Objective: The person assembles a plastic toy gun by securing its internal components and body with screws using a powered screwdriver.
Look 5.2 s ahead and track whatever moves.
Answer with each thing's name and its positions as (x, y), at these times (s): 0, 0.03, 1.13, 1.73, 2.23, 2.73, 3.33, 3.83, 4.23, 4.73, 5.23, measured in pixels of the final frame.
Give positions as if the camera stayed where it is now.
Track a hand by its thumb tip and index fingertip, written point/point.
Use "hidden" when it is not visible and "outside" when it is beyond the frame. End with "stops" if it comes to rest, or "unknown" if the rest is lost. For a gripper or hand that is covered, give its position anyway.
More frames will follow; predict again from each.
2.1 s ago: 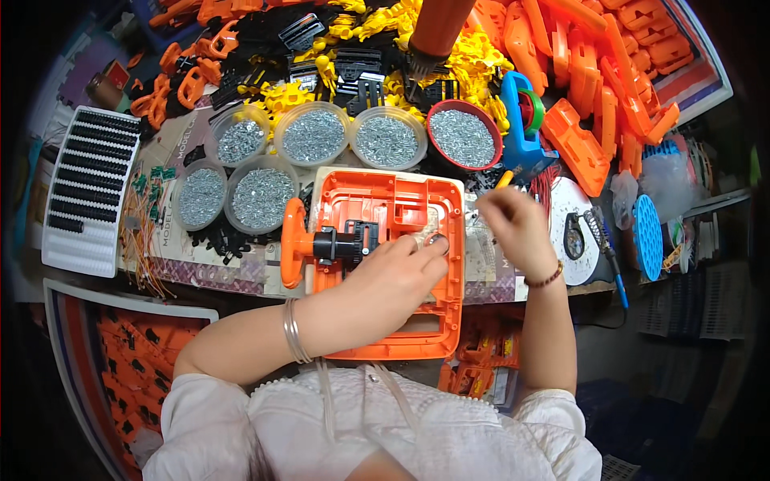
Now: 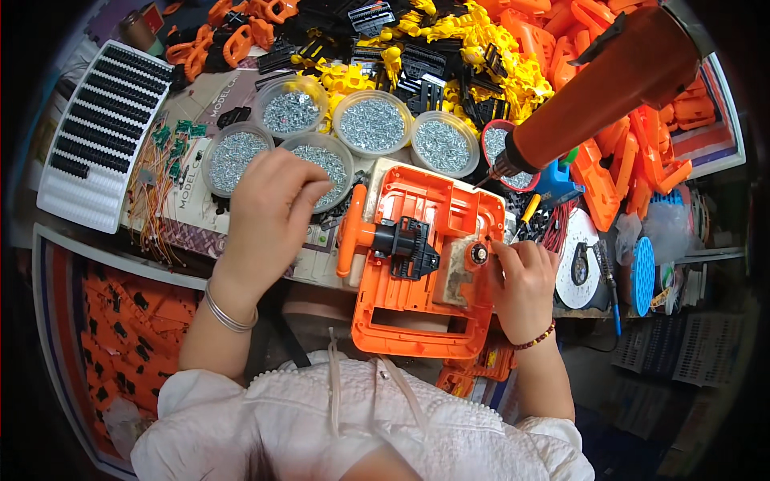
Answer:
orange powered screwdriver: (596, 96) (596, 96) (596, 96) (605, 147) (622, 254) (610, 251) (595, 184) (610, 179) (626, 249) (635, 257) (602, 212)
left hand: (313, 180)/(310, 175) (318, 184)/(315, 179) (358, 211)/(362, 201) (434, 271)/(455, 247) (461, 288)/(479, 263) (449, 267)/(474, 253) (255, 149)/(249, 148) (245, 143)/(239, 144) (443, 284)/(449, 272) (461, 296)/(461, 278) (458, 317)/(464, 283)
right hand: (495, 260)/(496, 246) (493, 260)/(495, 246) (483, 269)/(487, 256) (620, 165)/(567, 95) (650, 305)/(614, 186) (599, 282)/(593, 201) (575, 202)/(574, 157) (583, 202)/(574, 148) (654, 300)/(607, 171) (647, 297)/(615, 183) (592, 241)/(566, 174)

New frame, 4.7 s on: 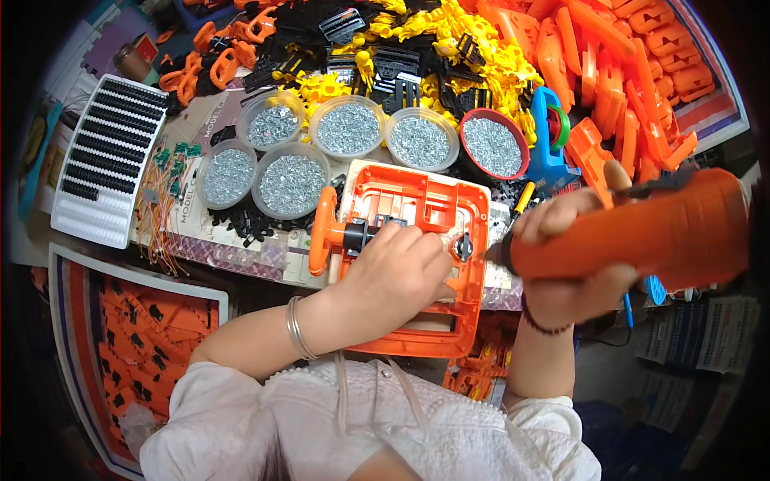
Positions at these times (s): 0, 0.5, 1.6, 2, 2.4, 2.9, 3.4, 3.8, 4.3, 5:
orange powered screwdriver: (626, 234) (584, 188) (549, 89) (548, 55) (494, 42) stops
green circuit board with wires: hidden hidden (156, 163) (123, 153) (393, 195) (426, 217) (456, 241) hidden hidden hidden
orange plastic cover shell: (590, 154) (590, 154) (590, 154) (590, 154) (590, 154) (590, 154) (590, 154) (590, 154) (599, 162) (519, 277)
left hand: (445, 291)/(442, 272) (448, 314)/(452, 279) (160, 167)/(156, 173) (128, 165)/(129, 160) (349, 263)/(346, 229) (415, 207)/(420, 202) (457, 221)/(486, 211) (523, 247)/(509, 243) (504, 256)/(497, 248) (450, 294)/(470, 286)
right hand: (638, 279)/(594, 154) (568, 220)/(541, 152) (539, 87)/(533, 60) (571, 92)/(587, 67) (398, 219)/(399, 221) (411, 284)/(407, 284) (520, 251)/(527, 243) (570, 239)/(585, 222) (585, 171)/(591, 169) (507, 197)/(530, 202)

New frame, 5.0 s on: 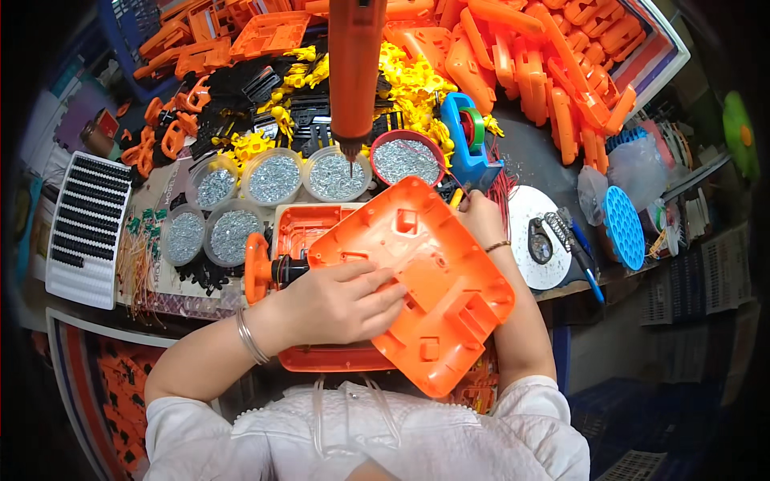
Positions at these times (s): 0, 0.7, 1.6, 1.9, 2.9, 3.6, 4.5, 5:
orange plastic cover shell: (415, 279) (399, 268) (396, 266) (397, 270) (332, 216) (291, 225) (294, 228) (300, 229)
yellow-handled hand tool: (456, 200) (449, 251) (435, 264) (416, 314) hidden (436, 221) stops
red and black wire: hidden (414, 293) (381, 309) hidden hidden (331, 256) (342, 264) (329, 279)
left hand: (379, 309)/(397, 298) (370, 315)/(378, 297) (371, 314)/(377, 297) (372, 312)/(369, 302) (335, 256)/(329, 215) (300, 279)/(298, 248) (305, 293)/(302, 260) (311, 299)/(302, 264)
right hand: (442, 208)/(469, 207) (425, 274)/(427, 254) (413, 296)/(402, 278) (417, 300)/(404, 284) (402, 253)/(387, 213) (358, 277)/(351, 262) (367, 271)/(372, 268) (346, 279)/(353, 277)

